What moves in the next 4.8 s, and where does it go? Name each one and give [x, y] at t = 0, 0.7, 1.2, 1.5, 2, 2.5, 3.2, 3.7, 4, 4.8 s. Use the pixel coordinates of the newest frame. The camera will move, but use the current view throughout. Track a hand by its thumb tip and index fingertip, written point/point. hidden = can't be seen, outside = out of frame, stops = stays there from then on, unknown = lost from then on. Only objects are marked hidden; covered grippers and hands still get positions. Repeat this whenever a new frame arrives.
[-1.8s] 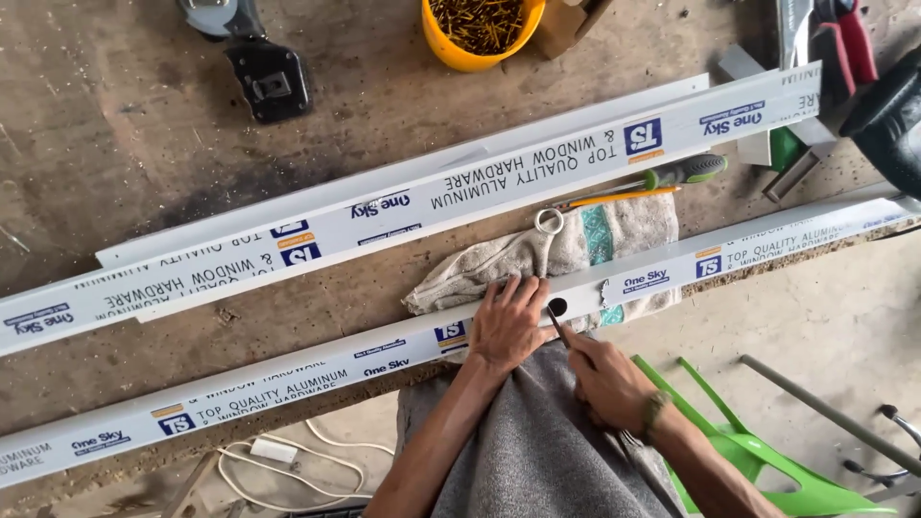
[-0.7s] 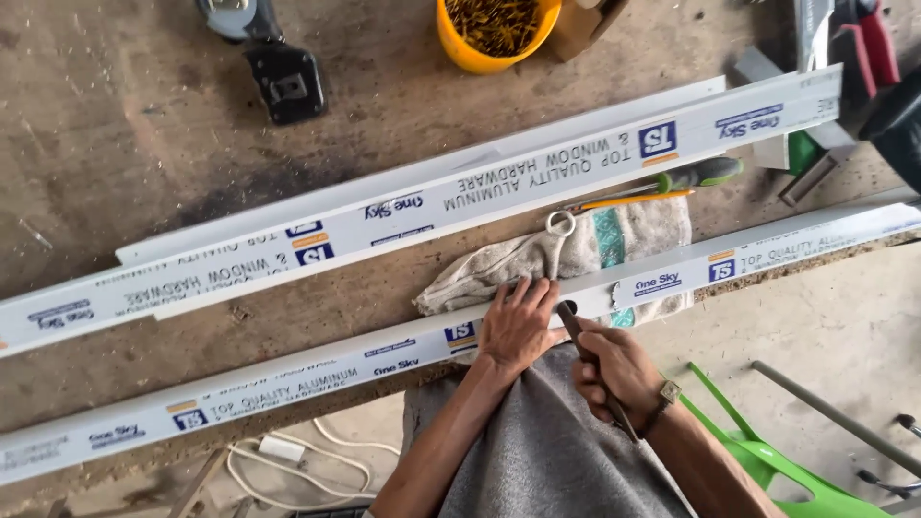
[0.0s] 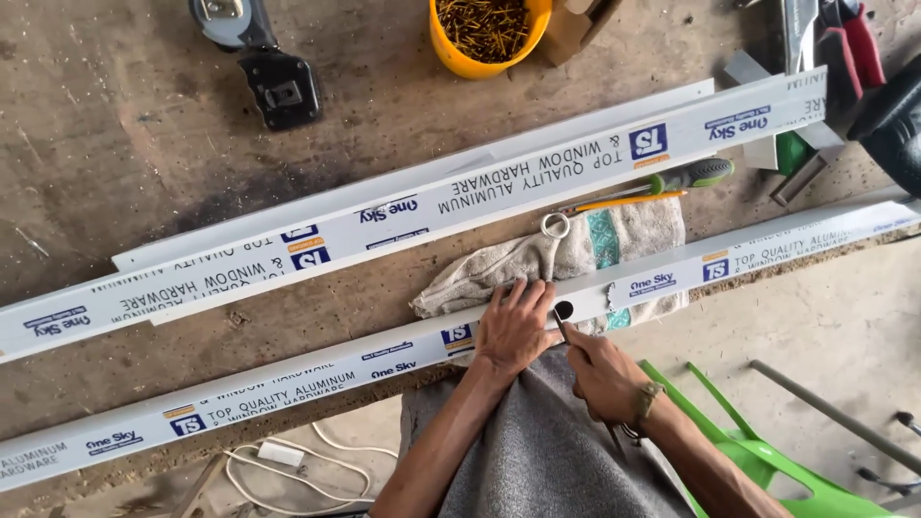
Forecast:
flat metal hand file: [584, 371] [594, 365] [583, 361] [583, 364] [603, 371] [598, 380] [695, 359] [715, 336] [692, 288] [653, 209]
left hand: [562, 330]/[552, 282] [564, 332]/[549, 279] [567, 325]/[548, 282] [562, 331]/[549, 277] [566, 326]/[545, 274] [568, 330]/[550, 277] [577, 329]/[548, 279] [551, 298]/[548, 275] [569, 265]/[572, 252] [492, 432]/[494, 428]
right hand: [570, 343]/[552, 334] [580, 330]/[565, 312] [572, 343]/[564, 328] [581, 351]/[563, 329] [590, 337]/[567, 317] [585, 345]/[562, 324] [697, 370]/[677, 325] [707, 351]/[696, 306] unknown

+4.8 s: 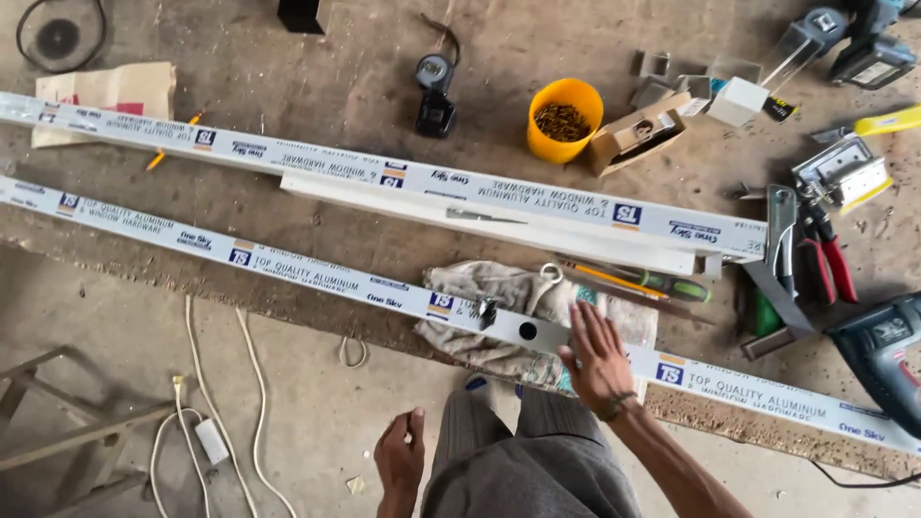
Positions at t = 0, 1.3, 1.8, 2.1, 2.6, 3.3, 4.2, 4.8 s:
left hand: [418, 414]/[421, 421] [368, 485]/[371, 471] [371, 490]/[373, 478] [370, 481]/[373, 469] [377, 486]/[379, 482] [393, 425]/[394, 395] [637, 190]/[638, 180] [625, 144]/[643, 123]
right hand: [560, 348]/[572, 307] [499, 327]/[522, 315] [508, 323]/[524, 311] [502, 318]/[521, 315] [520, 320]/[516, 308] [440, 427]/[432, 392] [757, 322]/[749, 315] [769, 311]/[765, 305]

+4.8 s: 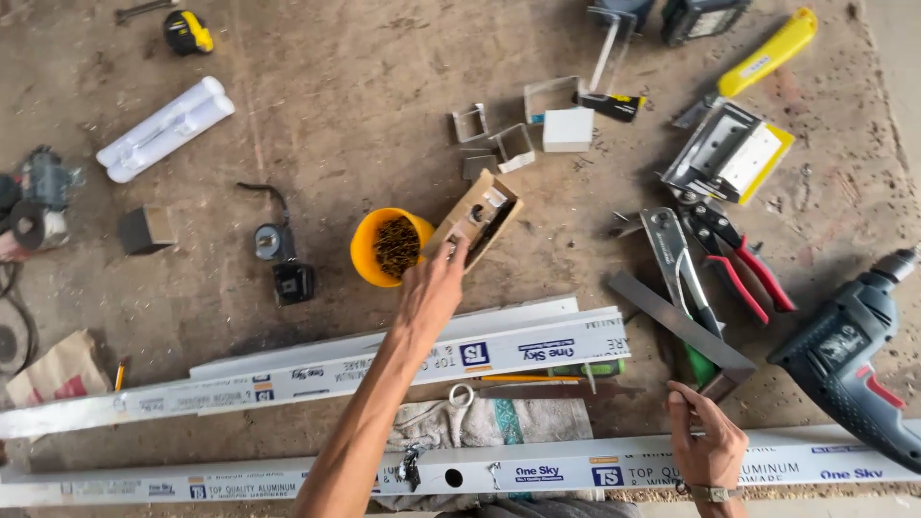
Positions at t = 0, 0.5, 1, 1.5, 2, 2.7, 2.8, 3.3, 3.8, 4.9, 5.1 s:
small silver lock cylinder: hidden hidden hidden hidden [454, 434] [442, 490] [447, 487] [447, 483] [445, 488] [444, 489] [427, 500]
left hand: [452, 267]/[461, 235] [468, 250]/[468, 248] [464, 246]/[467, 248] [464, 246]/[465, 253] [459, 453]/[465, 429] [456, 500]/[447, 472] [458, 498]/[449, 469] [459, 496]/[454, 467] [458, 498]/[454, 470] [458, 501]/[451, 478] [439, 508]/[431, 486]
right hand: [675, 393]/[670, 384] [672, 389]/[669, 382] [672, 391]/[671, 384] [671, 392]/[671, 387] [668, 393]/[667, 389] [668, 396]/[666, 392] [667, 398]/[665, 394] [666, 400]/[664, 395] [663, 398]/[663, 393] [662, 398]/[662, 393] [621, 411]/[623, 404]

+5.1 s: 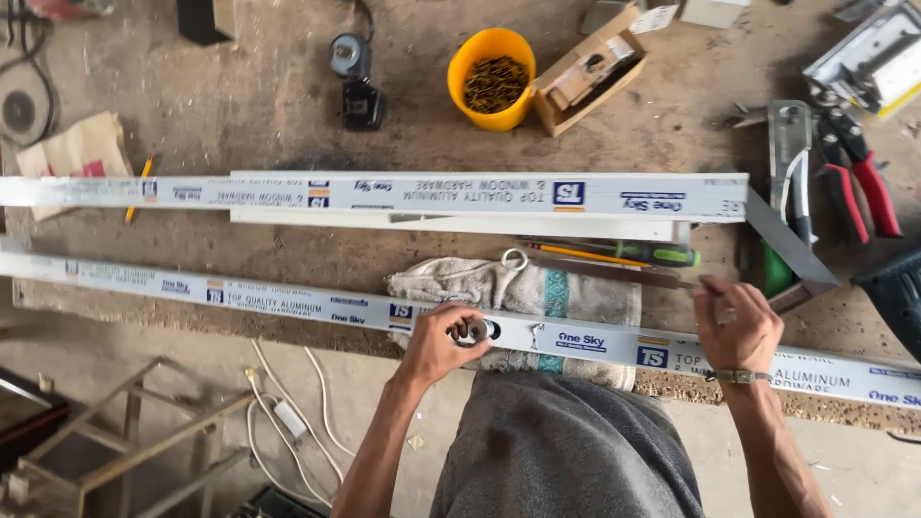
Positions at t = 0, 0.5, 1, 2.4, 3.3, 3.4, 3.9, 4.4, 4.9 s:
flat metal hand file: [616, 273] [608, 267] [663, 337] [645, 402] [512, 403] [510, 399] [490, 372] [488, 369] [480, 369]
small silver lock cylinder: [473, 331] [407, 354] [456, 228] hidden hidden hidden hidden hidden hidden
left hand: [485, 340]/[481, 319] [413, 361]/[404, 347] [469, 231]/[464, 216] [465, 342]/[473, 303] [487, 348]/[484, 302] [488, 348]/[484, 302] [491, 348]/[492, 302] stops
right hand: [700, 285]/[701, 280] [639, 284]/[635, 267] [670, 373]/[686, 359] [639, 420]/[618, 389] [504, 397]/[503, 362] [498, 387]/[501, 355] [476, 351]/[479, 331] [474, 354]/[484, 334] [472, 332]/[477, 320]

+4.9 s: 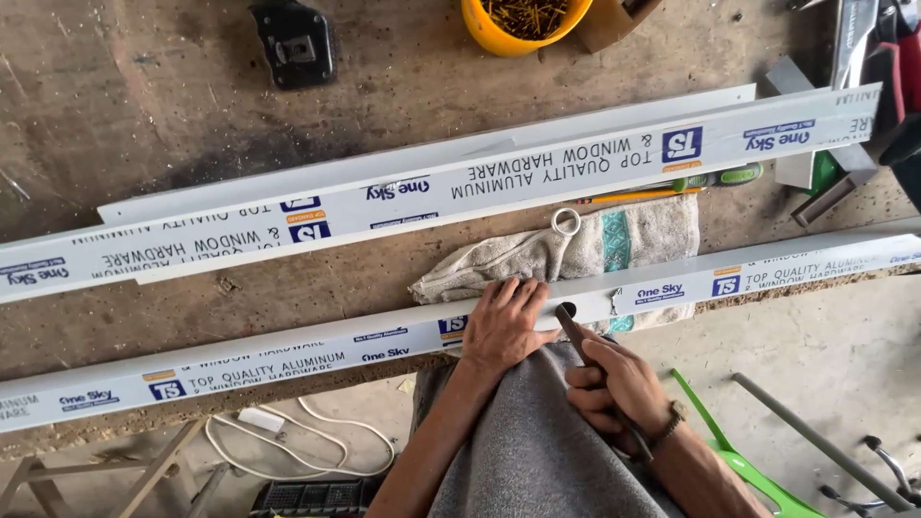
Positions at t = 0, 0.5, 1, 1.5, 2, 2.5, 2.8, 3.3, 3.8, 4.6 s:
right hand: [591, 349]/[572, 324] [597, 350]/[575, 326] [588, 362]/[572, 329] [580, 352]/[588, 353] [581, 380]/[559, 323] [586, 378]/[567, 327] [576, 360]/[594, 366] [577, 356]/[565, 348] [577, 359]/[565, 355] [584, 370]/[567, 352]

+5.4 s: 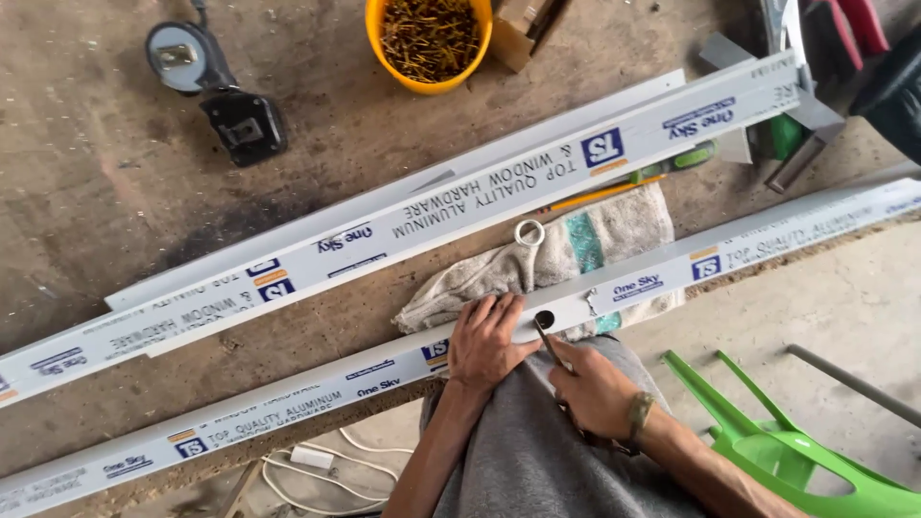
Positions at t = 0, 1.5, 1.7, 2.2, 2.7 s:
flat metal hand file: [566, 377] [567, 374] [580, 383] [590, 373] [598, 372]
right hand: [554, 371]/[540, 346] [556, 371]/[545, 330] [553, 365]/[531, 337] [565, 340]/[569, 342] [571, 329]/[580, 346]

